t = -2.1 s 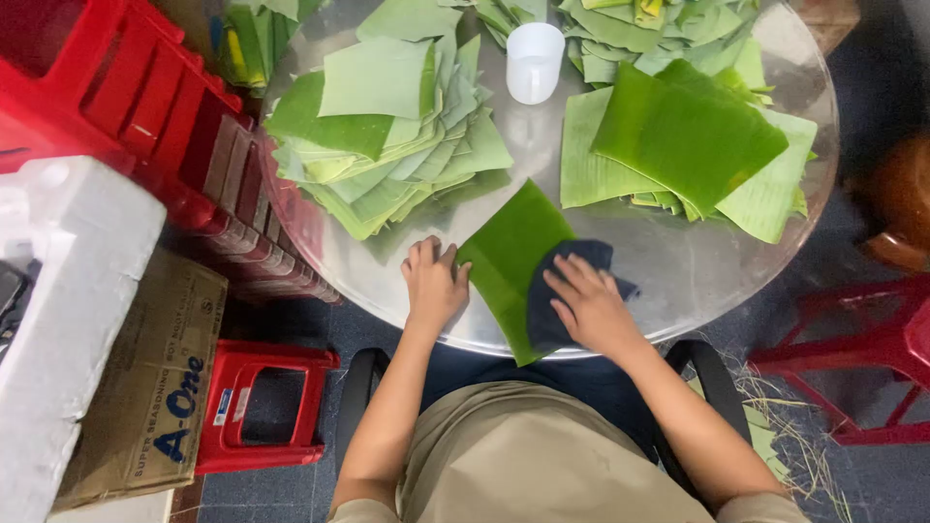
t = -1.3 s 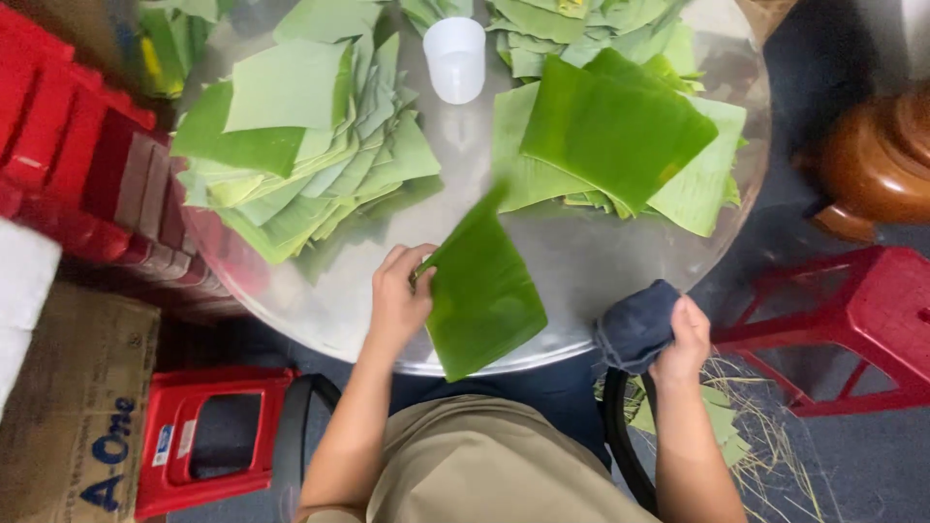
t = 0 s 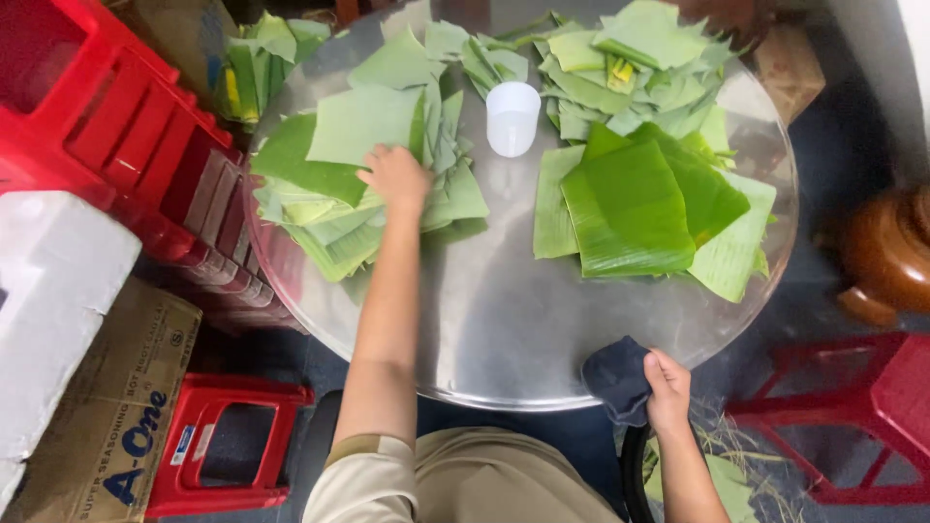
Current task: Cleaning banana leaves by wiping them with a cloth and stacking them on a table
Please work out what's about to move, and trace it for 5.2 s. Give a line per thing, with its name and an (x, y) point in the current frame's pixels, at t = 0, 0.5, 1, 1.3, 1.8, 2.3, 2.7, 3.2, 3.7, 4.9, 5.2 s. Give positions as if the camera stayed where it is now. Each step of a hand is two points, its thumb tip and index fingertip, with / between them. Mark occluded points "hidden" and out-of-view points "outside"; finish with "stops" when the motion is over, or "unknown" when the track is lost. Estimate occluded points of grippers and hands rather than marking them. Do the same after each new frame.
dark blue cloth: (618, 378) (624, 375) (621, 351) (474, 344) (447, 304) (442, 256) (464, 278) (468, 298) (520, 386) (457, 283) (516, 253)
banana leaf piece with pale underside and curled edge: (368, 126) (406, 212) (489, 337) (512, 339) (515, 337) (507, 320) (509, 307) (507, 311) (496, 308) (503, 320) (488, 324)
left hand: (419, 172)/(405, 164) (455, 305)/(459, 304) (553, 401)/(554, 366) (463, 403)/(416, 321) (471, 408)/(405, 321) (476, 390)/(422, 296) (442, 340)/(392, 266) (441, 345)/(396, 264) (442, 327)/(399, 267) (442, 344)/(389, 277) (443, 347)/(392, 277)
right hand: (649, 355)/(634, 356) (661, 357)/(656, 353) (674, 322)/(660, 324) (453, 366)/(452, 341) (416, 312)/(423, 287) (424, 259)/(416, 240) (439, 291)/(418, 273) (451, 321)/(429, 311) (505, 411)/(486, 415) (435, 295)/(419, 275) (490, 246)/(487, 240)

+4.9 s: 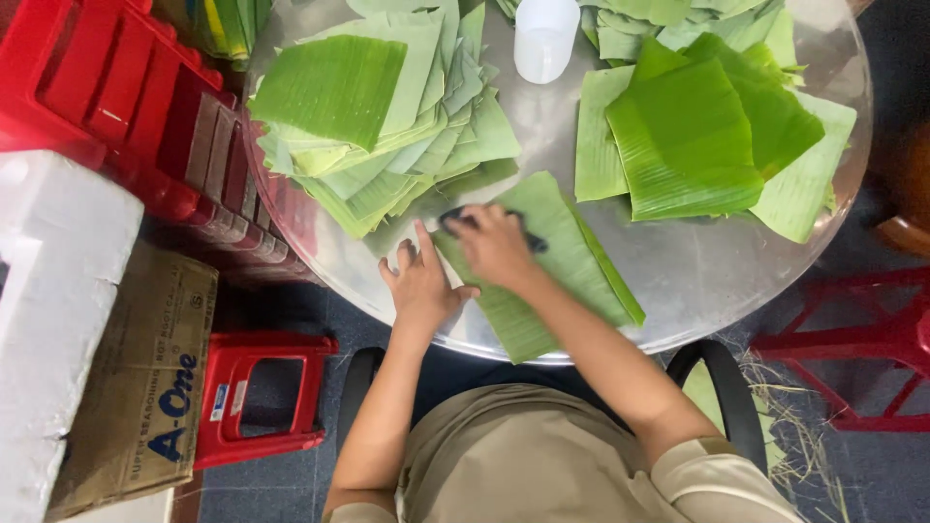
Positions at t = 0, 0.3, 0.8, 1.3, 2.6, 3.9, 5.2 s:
dark blue cloth: (488, 230) (552, 193) (567, 196) (566, 204) (583, 264) (520, 244) (653, 324)
banana leaf piece with pale underside and curled edge: (541, 267) (523, 272) (528, 268) (526, 268) (536, 267) (533, 276) (521, 297)
left hand: (477, 295)/(416, 226) (478, 298)/(419, 227) (473, 296)/(429, 225) (471, 294)/(430, 226) (473, 296)/(442, 227) (472, 299)/(426, 220) (620, 367)/(634, 307)
right hand: (465, 243)/(447, 222) (523, 187)/(519, 180) (551, 200)/(552, 181) (559, 214)/(560, 194) (560, 271)/(563, 248) (507, 241)/(497, 228) (666, 321)/(675, 300)

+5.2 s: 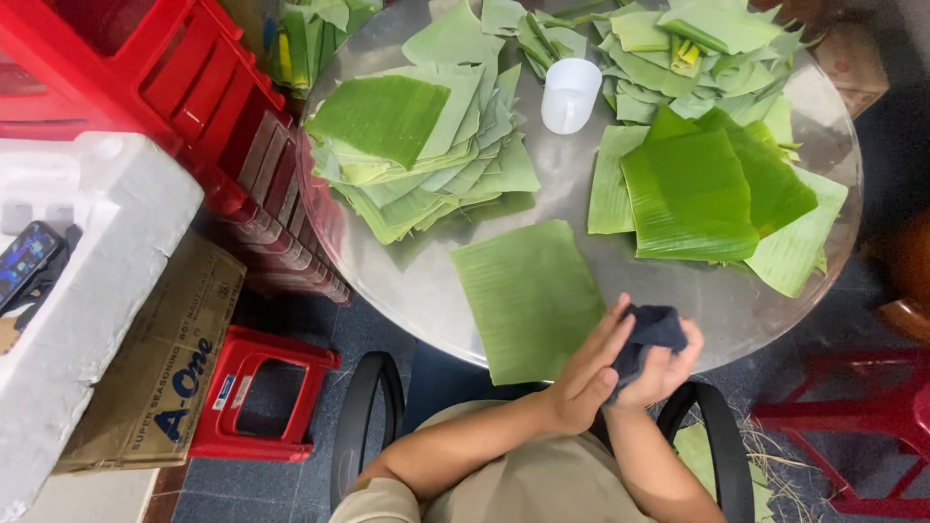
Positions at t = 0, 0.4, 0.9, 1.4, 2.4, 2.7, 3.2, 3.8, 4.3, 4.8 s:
dark blue cloth: (647, 341) (733, 318) (773, 331) (700, 316) (630, 300) (637, 306) (637, 311) (639, 308) (492, 252) (470, 258)
banana leaf piece with pale underside and curled edge: (529, 301) (537, 303) (646, 357) (517, 325) (497, 315) (489, 316) (491, 313) (517, 290) (522, 290) (534, 287)
left hand: (613, 371)/(630, 319) (528, 410)/(531, 369) (526, 335)/(544, 327) (455, 268)/(463, 266) (534, 317)/(542, 269) (524, 317)/(531, 270) (541, 293)/(547, 255) (559, 237)/(555, 228) (444, 280)/(440, 275) (438, 281)/(436, 282)
right hand: (659, 344)/(669, 327) (783, 315)/(788, 295) (820, 332)/(830, 317) (724, 302)/(739, 287) (639, 282)/(638, 271) (650, 287)/(649, 276) (649, 291)/(648, 279) (646, 291)/(646, 278) (486, 241)/(482, 227) (446, 266)/(438, 256)

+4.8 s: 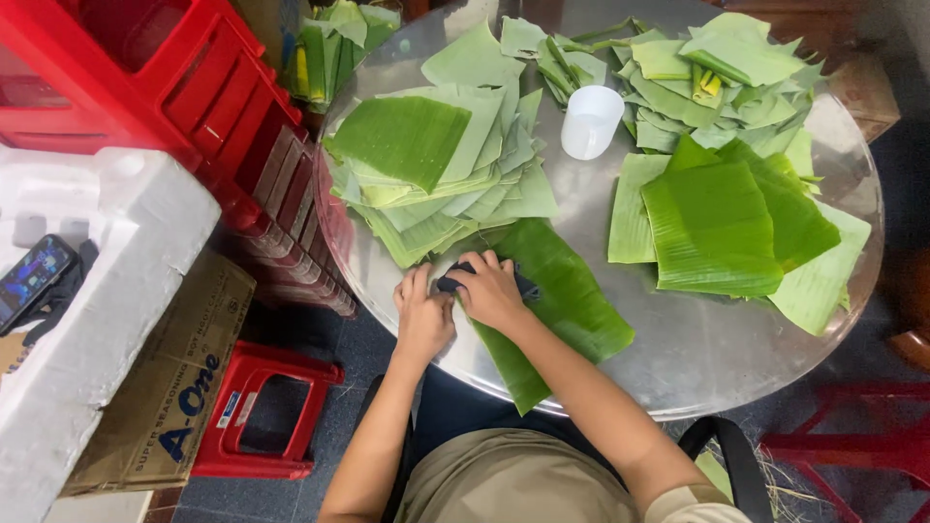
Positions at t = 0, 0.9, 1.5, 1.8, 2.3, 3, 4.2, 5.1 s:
dark blue cloth: (485, 280) (591, 285) (548, 237) (521, 279) (532, 307) (689, 350) (732, 407) (804, 412)
banana leaf piece with pale underside and curled edge: (549, 312) (530, 310) (524, 323) (537, 317) (534, 314) (531, 315) (735, 214) (735, 214)
left hand: (452, 304)/(450, 304) (474, 321)/(451, 294) (476, 327)/(450, 291) (475, 325)/(450, 289) (471, 324)/(449, 290) (476, 311)/(456, 285) (764, 264)/(693, 216) (579, 290)/(576, 274)
right hand: (460, 288)/(453, 278) (575, 283)/(574, 266) (529, 233)/(531, 225) (493, 286)/(484, 273) (506, 315)/(496, 302) (686, 349)/(691, 328) (758, 401)/(768, 388) (838, 393)/(840, 399)

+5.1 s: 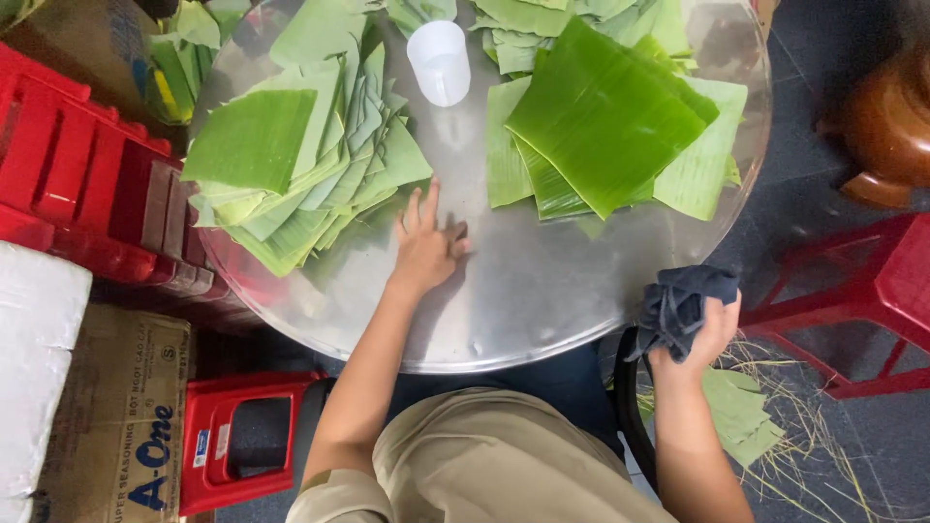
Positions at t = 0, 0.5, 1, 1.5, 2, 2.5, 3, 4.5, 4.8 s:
dark blue cloth: (680, 308) (679, 304) (658, 303) (656, 306) (633, 312) (517, 343) (581, 289) (505, 293) (435, 317)
dark green banana leaf piece: (253, 139) (253, 139) (253, 139) (253, 139) (253, 139) (253, 139) (253, 139) (435, 289) (473, 284)
left hand: (468, 245)/(465, 229) (301, 338)/(253, 328) (282, 404)/(273, 347) (213, 437)/(191, 456) (305, 372)/(277, 358) (484, 379)/(472, 337) (355, 209)/(343, 182) (485, 397)/(491, 372) (401, 304)/(401, 297)
right hand: (706, 280)/(709, 285) (695, 288)/(709, 281) (676, 292)/(682, 282) (669, 288)/(676, 283) (644, 303)/(657, 281) (535, 339)/(553, 305) (602, 257)/(600, 265) (495, 290)/(497, 279) (429, 327)/(419, 311)

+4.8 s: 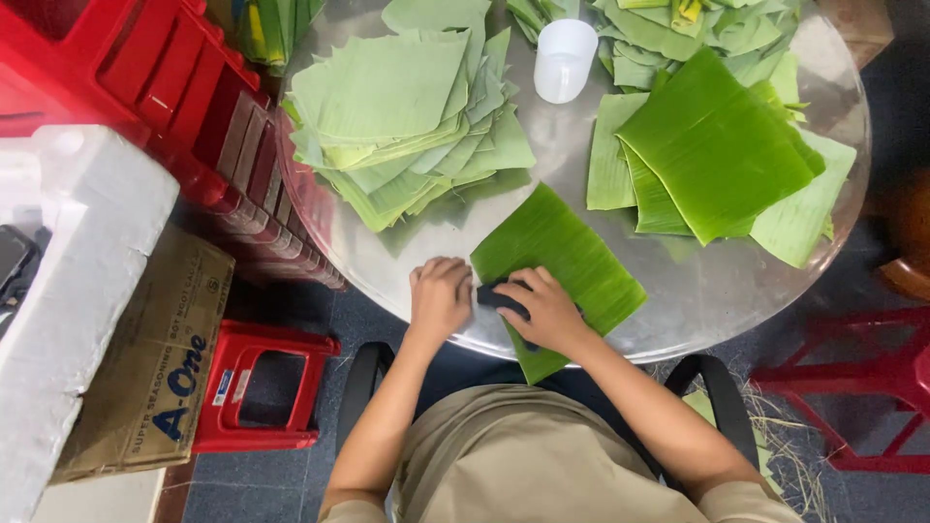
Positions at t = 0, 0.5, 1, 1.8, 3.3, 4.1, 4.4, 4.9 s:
dark blue cloth: (511, 301) (506, 299) (491, 264) (514, 244) (533, 270) (523, 205) (540, 270) (633, 317)
dark green banana leaf piece: (559, 276) (556, 275) (553, 267) (517, 265) (529, 255) (522, 251) (522, 250) (539, 264)
left hand: (472, 281)/(473, 275) (473, 239)/(484, 218) (470, 274)/(468, 237) (450, 246)/(454, 194) (449, 248)/(463, 192) (486, 373)/(492, 327) (455, 350)/(473, 338) (531, 307)/(526, 244)
right hand: (503, 309)/(497, 291) (500, 301)/(495, 286) (487, 266)/(485, 249) (495, 252)/(484, 240) (511, 261)/(507, 256) (498, 201)/(497, 183) (527, 280)/(512, 264) (655, 310)/(657, 292)

